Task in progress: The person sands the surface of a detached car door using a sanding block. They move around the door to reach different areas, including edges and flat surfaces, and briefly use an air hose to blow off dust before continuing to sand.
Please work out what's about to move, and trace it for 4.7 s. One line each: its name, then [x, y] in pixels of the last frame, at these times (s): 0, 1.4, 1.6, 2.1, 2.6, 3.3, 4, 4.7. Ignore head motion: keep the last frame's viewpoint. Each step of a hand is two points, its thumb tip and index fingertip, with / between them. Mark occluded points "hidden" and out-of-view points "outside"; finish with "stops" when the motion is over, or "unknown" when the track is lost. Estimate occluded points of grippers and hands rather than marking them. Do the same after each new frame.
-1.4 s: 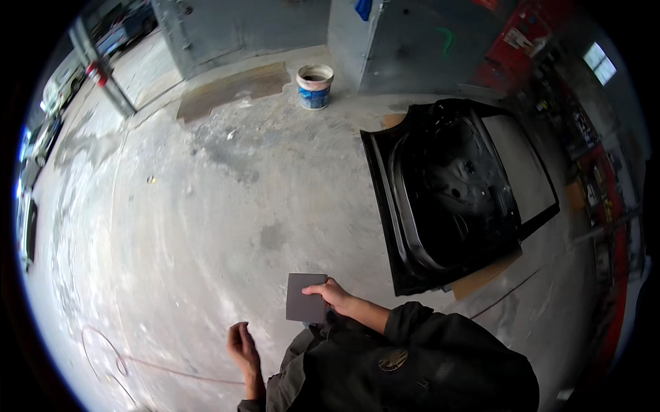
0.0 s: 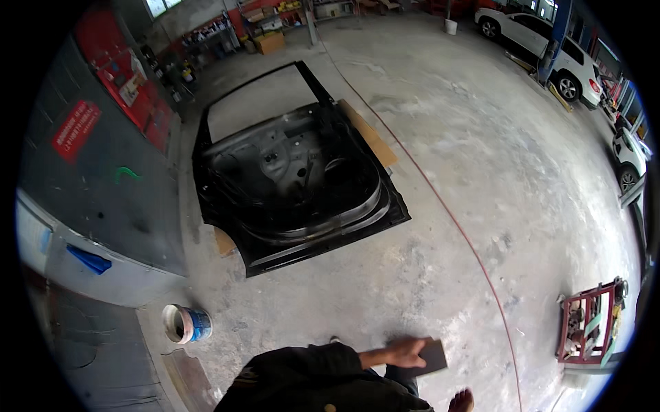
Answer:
grey sanding sponge with yellow backing: [426, 357] [316, 357] hidden hidden hidden hidden hidden hidden
black car door: [292, 175] [292, 175] [292, 175] [296, 178] [299, 176] [293, 171] [303, 169] [312, 178]
cardboard-covered work stand: [367, 136] [367, 136] [367, 136] [363, 152] [368, 144] [367, 142] [380, 148] [407, 161]
left hand: [422, 363]/[433, 345] [318, 354]/[309, 355] [324, 362]/[315, 365] [296, 290]/[288, 295] [293, 279]/[285, 284] [381, 353]/[374, 360] [361, 365]/[353, 370] [344, 348]/[335, 351]
right hand: [465, 390]/[462, 391] [424, 228]/[419, 234] [404, 210]/[398, 218] [372, 213]/[366, 215] [377, 227]/[371, 229] [389, 228]/[383, 232] [388, 239]/[381, 242] [394, 241]/[387, 244]

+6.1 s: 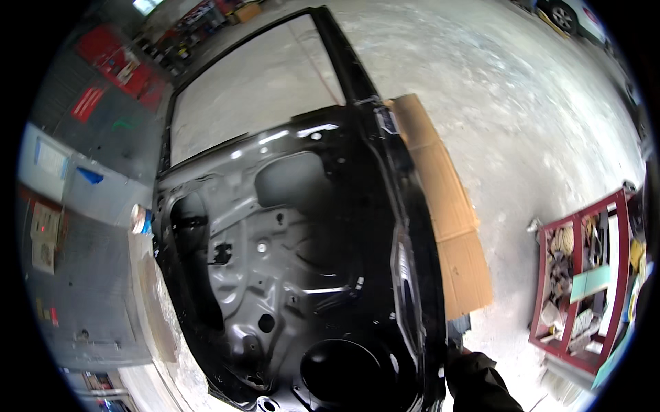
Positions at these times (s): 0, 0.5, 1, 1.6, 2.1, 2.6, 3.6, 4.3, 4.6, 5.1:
cardboard-covered work stand: [449, 216] [466, 229] stops
left hand: [290, 411]/[286, 408] [380, 345]/[375, 336] [482, 398]/[483, 386] outside outside [568, 407]/[570, 399] outside outside outside outside
right hand: [414, 334]/[408, 336] [519, 376]/[515, 375] outside unknown

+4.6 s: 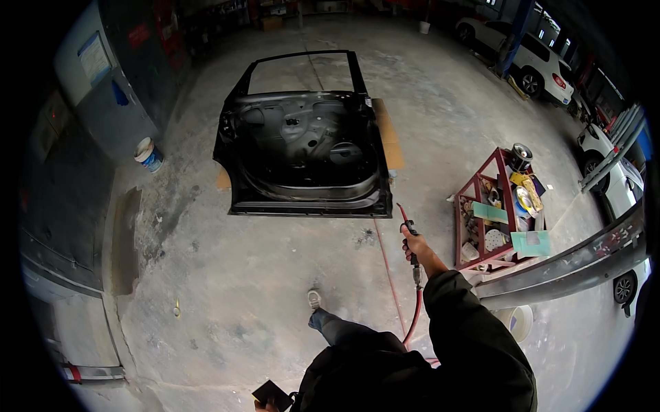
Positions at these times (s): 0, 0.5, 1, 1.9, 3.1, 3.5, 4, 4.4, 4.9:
grey sanding sponge with yellow backing: [272, 397] [224, 355] [186, 360] [143, 291] [146, 169] [160, 163] [170, 168] [190, 159] [218, 174]
air blow gun with red hose: [411, 237] [289, 241] [241, 207] [213, 190] [217, 135] [207, 191] [212, 225] [198, 232] [200, 240]
left hand: [267, 391]/[263, 391] [222, 357]/[217, 354] [180, 356]/[179, 357] [144, 289]/[141, 289] [147, 168]/[147, 167] [161, 162]/[163, 158] [172, 168]/[175, 164] [190, 160]/[195, 156] [223, 170]/[227, 171]
right hand: [402, 227]/[405, 245] [279, 240]/[293, 255] [230, 207]/[238, 220] [208, 190]/[211, 202] [216, 132]/[212, 140] [218, 183]/[206, 191] [218, 218]/[210, 224] [201, 228]/[197, 227] [201, 230]/[195, 237]

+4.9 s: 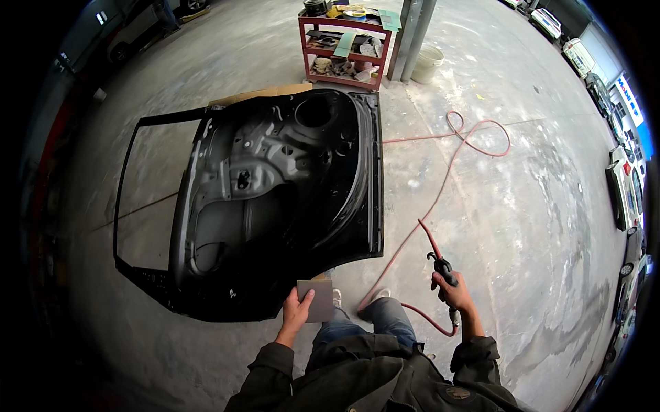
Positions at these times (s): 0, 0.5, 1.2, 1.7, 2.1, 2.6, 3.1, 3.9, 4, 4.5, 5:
grey sanding sponge with yellow backing: [316, 301] [373, 248] [408, 174] [380, 101] [363, 125] [386, 104] [416, 76] [420, 56] [420, 63] [422, 86] [452, 151]
air blow gun with red hose: [443, 271] [454, 231] [494, 100] [489, 12] outside outside outside hidden hidden hidden hidden
left hand: [312, 291]/[307, 288] [368, 236]/[362, 239] [396, 162]/[394, 173] [369, 90]/[370, 97] [354, 123]/[347, 133] [390, 104]/[383, 116] [410, 75]/[412, 81] [417, 52]/[417, 62] [416, 57]/[415, 68] [415, 92]/[416, 104] [443, 158]/[443, 168]
right hand: [433, 273]/[435, 286] [452, 235]/[456, 240] [488, 99]/[487, 110] [484, 7]/[482, 13] outside outside outside [427, 58]/[416, 63] [426, 66]/[417, 72] [424, 84]/[416, 87] [455, 152]/[445, 148]

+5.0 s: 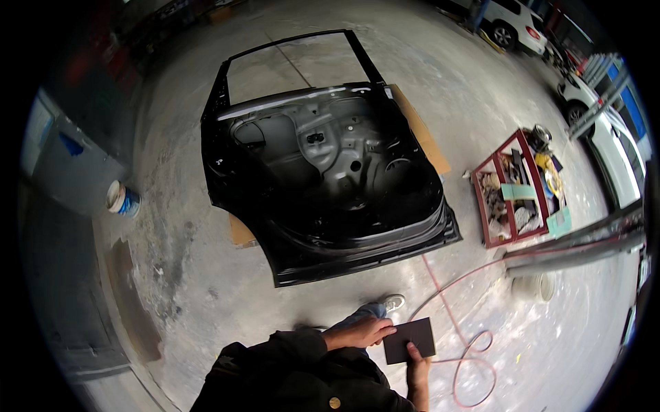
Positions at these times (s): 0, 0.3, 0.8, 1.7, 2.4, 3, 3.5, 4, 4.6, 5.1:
grey sanding sponge with yellow backing: [408, 341] [349, 374] [197, 276] [117, 163] [165, 87] [188, 87] [200, 120] [216, 94] [208, 105] [215, 76]
left hand: [394, 331]/[385, 335] [335, 361]/[331, 358] [179, 280]/[181, 288] [112, 146]/[112, 157] [178, 75]/[175, 79] [209, 69]/[211, 70] [252, 55]/[251, 64] [254, 53]/[246, 59] stops
right hand: [407, 345]/[413, 333] [346, 378]/[358, 366] [189, 279]/[194, 273] [111, 160]/[115, 164] [165, 81]/[171, 83] [187, 84]/[193, 87] [200, 118]/[207, 118] [214, 89]/[219, 88] [208, 102]/[211, 100] [215, 73]/[220, 73]

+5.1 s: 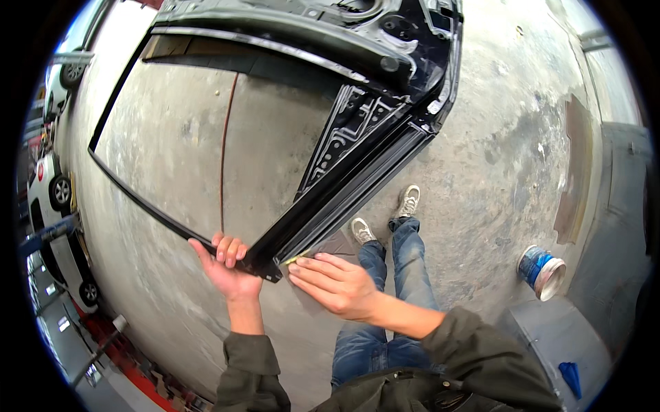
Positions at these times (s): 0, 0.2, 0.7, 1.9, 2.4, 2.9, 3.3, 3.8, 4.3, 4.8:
grey sanding sponge with yellow backing: [320, 273] [408, 167] [312, 244] [305, 258] [298, 270] [340, 229] [295, 266] [399, 164] [356, 203] [452, 141]
right hand: [315, 285]/[300, 273] [401, 181]/[394, 164] [300, 268]/[290, 248] [306, 273]/[290, 257] [302, 291]/[282, 273] [333, 241]/[310, 223] [288, 292]/[271, 272] [382, 172]/[364, 168] [337, 213]/[329, 208] [441, 143]/[431, 132]

